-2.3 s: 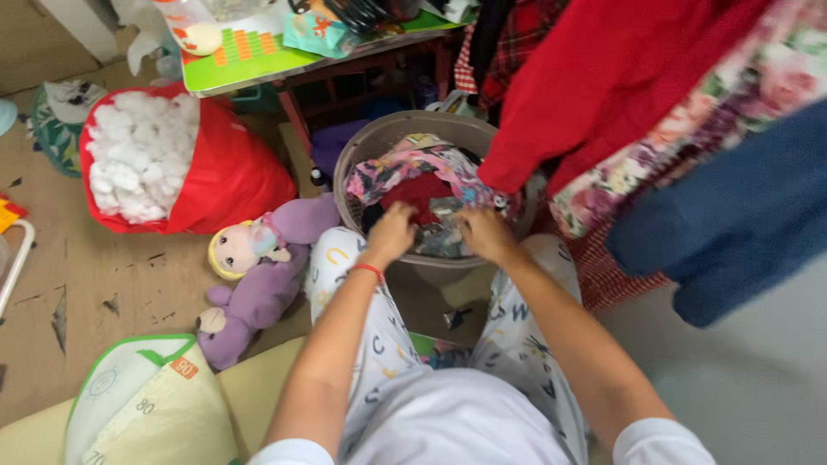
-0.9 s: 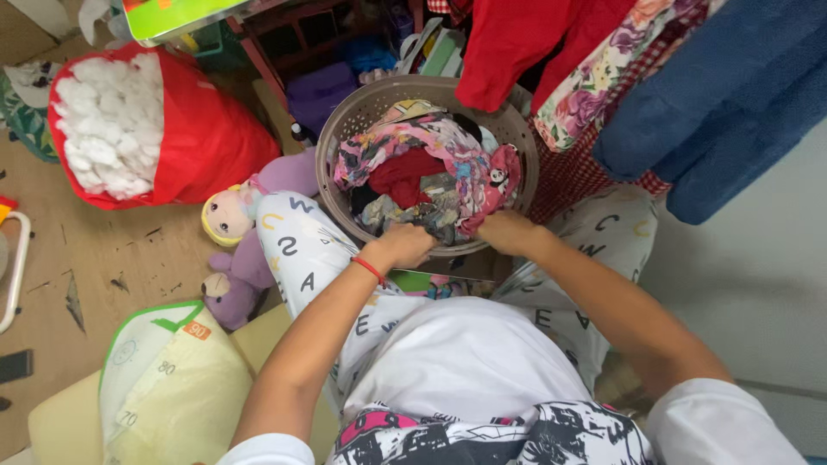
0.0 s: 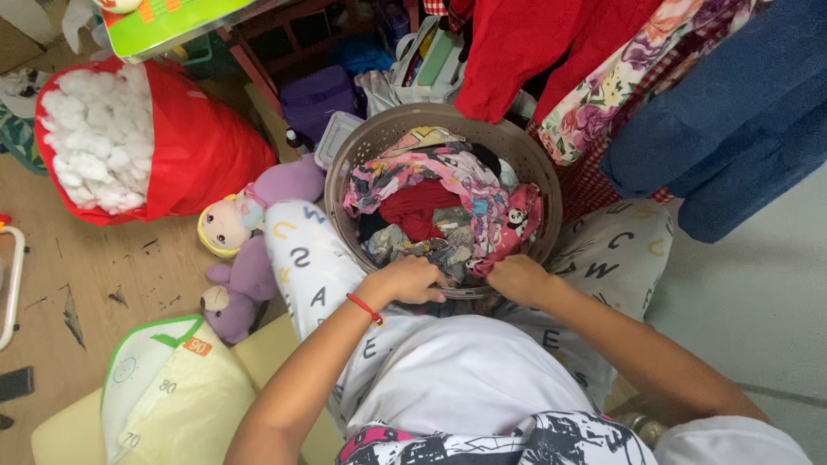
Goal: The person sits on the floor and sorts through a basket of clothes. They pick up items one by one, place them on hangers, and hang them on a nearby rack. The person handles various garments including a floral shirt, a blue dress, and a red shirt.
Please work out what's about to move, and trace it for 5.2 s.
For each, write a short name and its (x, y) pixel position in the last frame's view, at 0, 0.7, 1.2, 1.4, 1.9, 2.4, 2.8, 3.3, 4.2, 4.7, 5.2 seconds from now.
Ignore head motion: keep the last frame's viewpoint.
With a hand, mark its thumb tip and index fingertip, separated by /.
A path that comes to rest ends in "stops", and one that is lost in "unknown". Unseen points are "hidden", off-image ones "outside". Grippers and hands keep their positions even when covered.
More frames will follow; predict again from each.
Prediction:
round brown laundry basket: (442, 201) (453, 261) stops
pink unicorn-print romper: (433, 168) (460, 187) (546, 131) (520, 142) (521, 199) (450, 218) (480, 234) (480, 240) (460, 255) (458, 249) (487, 254)
left hand: (440, 301)/(442, 291) (435, 203)/(424, 161) (369, 197)/(373, 176) (354, 207)/(347, 182) (405, 202)/(407, 194) (450, 200)/(438, 163) (410, 212)/(417, 190) (442, 218)/(436, 184) (443, 263)/(443, 252) (444, 302)/(439, 257) (445, 215)/(446, 196)
right hand: (502, 287)/(505, 286) (482, 164)/(477, 167) outside (739, 38)/(709, 5) (604, 154)/(597, 105) (470, 226)/(468, 199) (557, 189)/(534, 180) (562, 208)/(519, 205) (474, 261)/(477, 238) (481, 274)/(469, 259) (567, 187)/(550, 183)

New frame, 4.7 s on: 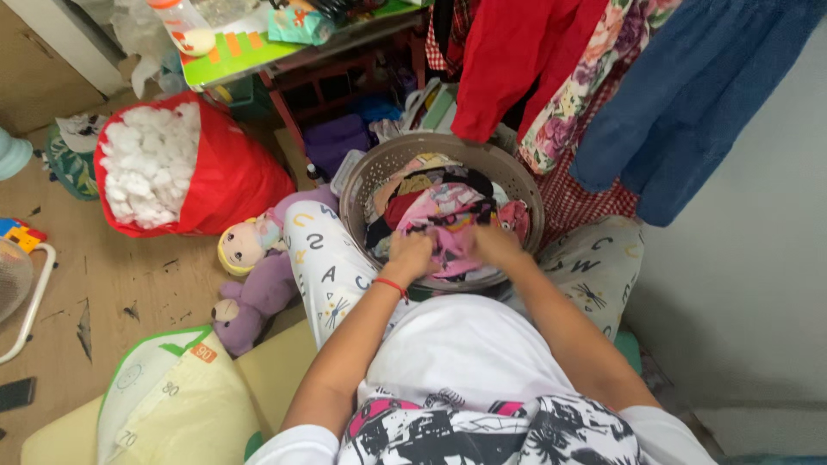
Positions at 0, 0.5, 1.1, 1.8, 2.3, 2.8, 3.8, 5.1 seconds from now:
pink unicorn-print romper: (450, 230) (466, 217) (465, 219) (500, 191) (472, 173) (465, 177) (628, 60) outside
left hand: (437, 270)/(434, 234) (438, 187)/(439, 172) (424, 172)/(427, 158) (480, 83)/(474, 70) (474, 64)/(485, 58) (398, 64)/(406, 57) outside outside
right hand: (469, 249)/(459, 237) (520, 146)/(509, 146) (531, 163)/(538, 146) (532, 69)/(542, 24) (462, 179)/(462, 163) (486, 227)/(491, 208) outside outside

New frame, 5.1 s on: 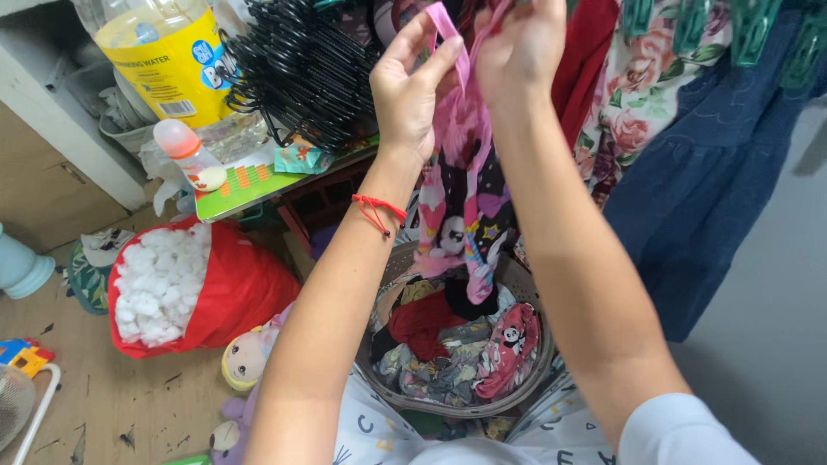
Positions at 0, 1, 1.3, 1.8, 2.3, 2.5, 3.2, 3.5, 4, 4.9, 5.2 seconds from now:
pink unicorn-print romper: (463, 181) (497, 212) (491, 222) (513, 223) stops
dark red garment: (421, 323) (421, 323) (421, 323) (421, 323) (421, 323) (416, 317) (425, 293) (405, 323) (357, 374) stops
pink panda-print pants: (507, 349) (507, 349) (507, 349) (507, 349) (507, 349) (507, 349) (507, 349) (491, 359) (451, 318) (457, 359) (447, 360)
left hand: (456, 46)/(440, 13) (531, 109)/(483, 68) (430, 236)/(428, 227) (426, 358)/(417, 343) (426, 351)/(414, 346) (417, 351)/(412, 342) (377, 247)/(379, 231) (380, 262)/(373, 249) (439, 308)/(442, 288) (431, 323)/(425, 307) (448, 338)/(428, 303)
right hand: outside (547, 57)/(545, 65) (565, 154)/(572, 150) (479, 348)/(475, 340) (484, 363)/(483, 349) (483, 366)/(482, 351) (481, 320)/(485, 299) (506, 357)/(496, 338) (468, 285)/(487, 292) (507, 286)/(490, 286) (471, 335)/(461, 316)

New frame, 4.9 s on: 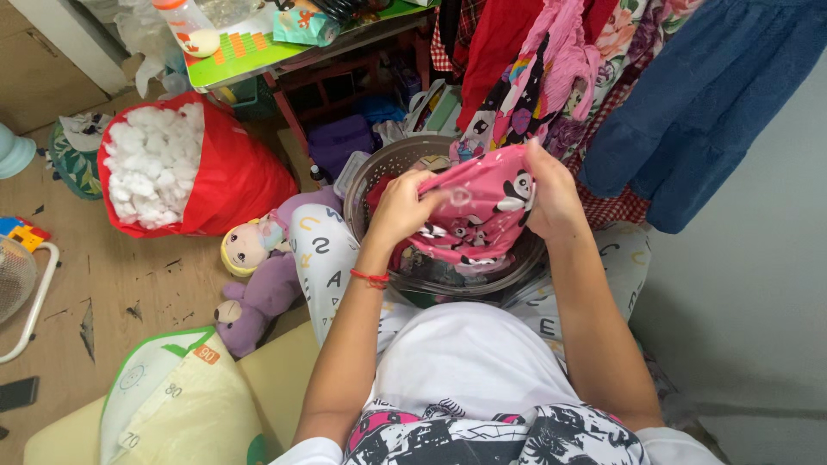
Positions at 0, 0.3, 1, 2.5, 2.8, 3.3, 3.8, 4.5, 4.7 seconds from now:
pink panda-print pants: (476, 207) (465, 211) (468, 214) (474, 217) (477, 216) (478, 216) (476, 215) (467, 221) (487, 186)
left hand: (443, 192)/(437, 179) (462, 200)/(443, 168) (456, 203)/(438, 175) (453, 195)/(453, 174) (461, 202)/(454, 180) (461, 201)/(451, 175) (456, 180)/(465, 175) (446, 190)/(451, 191) (388, 203)/(394, 207)
right hand: (526, 147)/(508, 149) (481, 206)/(472, 190) (483, 193)/(475, 182) (490, 195)/(485, 175) (491, 194)/(485, 176) (488, 203)/(483, 184) (487, 199)/(483, 181) (505, 172)/(503, 175) (637, 120)/(628, 119)

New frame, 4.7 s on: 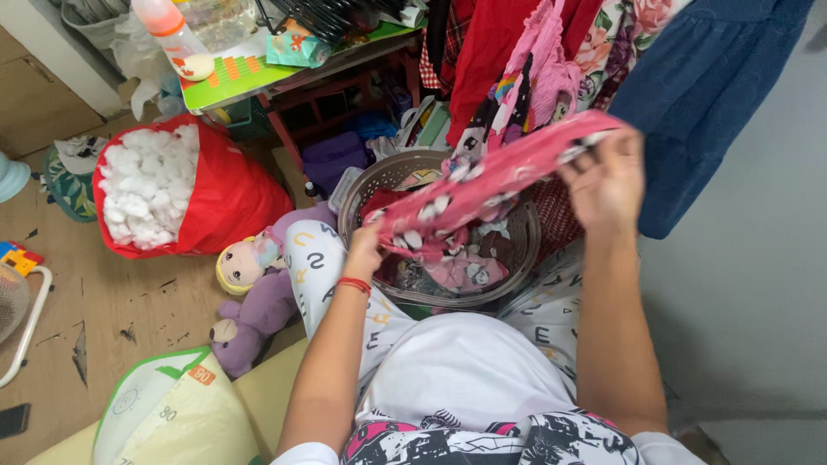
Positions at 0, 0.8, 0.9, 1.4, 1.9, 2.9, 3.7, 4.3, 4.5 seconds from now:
pink panda-print pants: (476, 194) (457, 217) (464, 220) (477, 205) (464, 240) (464, 225) (457, 219) (456, 220) (464, 220)
left hand: (382, 213)/(388, 217) (461, 174)/(459, 154) (465, 200)/(448, 164) (398, 189)/(409, 183) (464, 215)/(462, 188) (426, 210)/(429, 184) (438, 197)/(435, 174) (442, 199)/(439, 182) (447, 209)/(434, 183)
right hand: (614, 130)/(606, 129) (474, 198)/(470, 191) (489, 181)/(478, 175) (562, 161)/(550, 161) (474, 207)/(475, 192) (479, 209)/(471, 191) (465, 217)/(461, 198) (465, 217)/(462, 201) (478, 203)/(470, 194)

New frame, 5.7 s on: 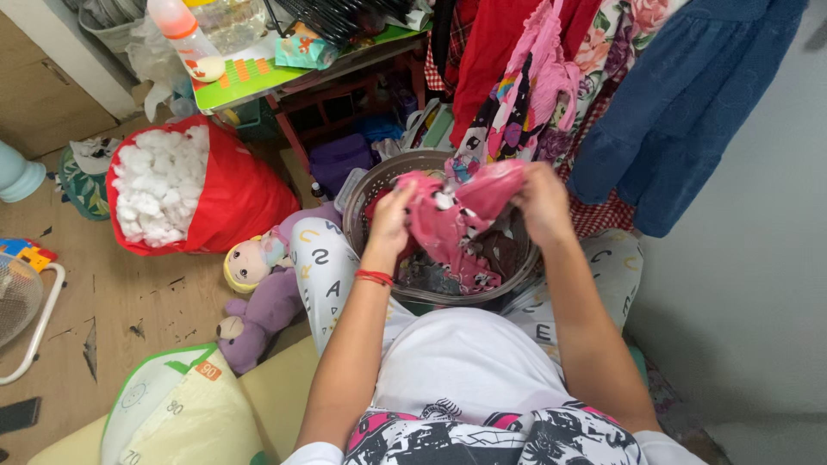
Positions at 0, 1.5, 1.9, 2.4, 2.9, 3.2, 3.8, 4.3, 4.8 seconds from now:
pink panda-print pants: (459, 220) (470, 262) (474, 254) (464, 175) (450, 194) (445, 217) (440, 200) (478, 212) (486, 231)
left hand: (411, 186)/(417, 184) (435, 254)/(444, 246) (440, 253)/(457, 237) (398, 171)/(389, 135) (425, 153)/(422, 150) (439, 154)/(428, 164) (371, 141)/(383, 158) (425, 168)/(414, 162) (506, 157)/(515, 157)
right hand: (531, 169)/(523, 173) (454, 248)/(459, 253) (454, 234)/(452, 234) (559, 100)/(572, 101) (496, 169)/(495, 137) (493, 165)/(496, 165) (525, 178)/(537, 164) (566, 168)/(590, 163) (526, 173)/(534, 152)

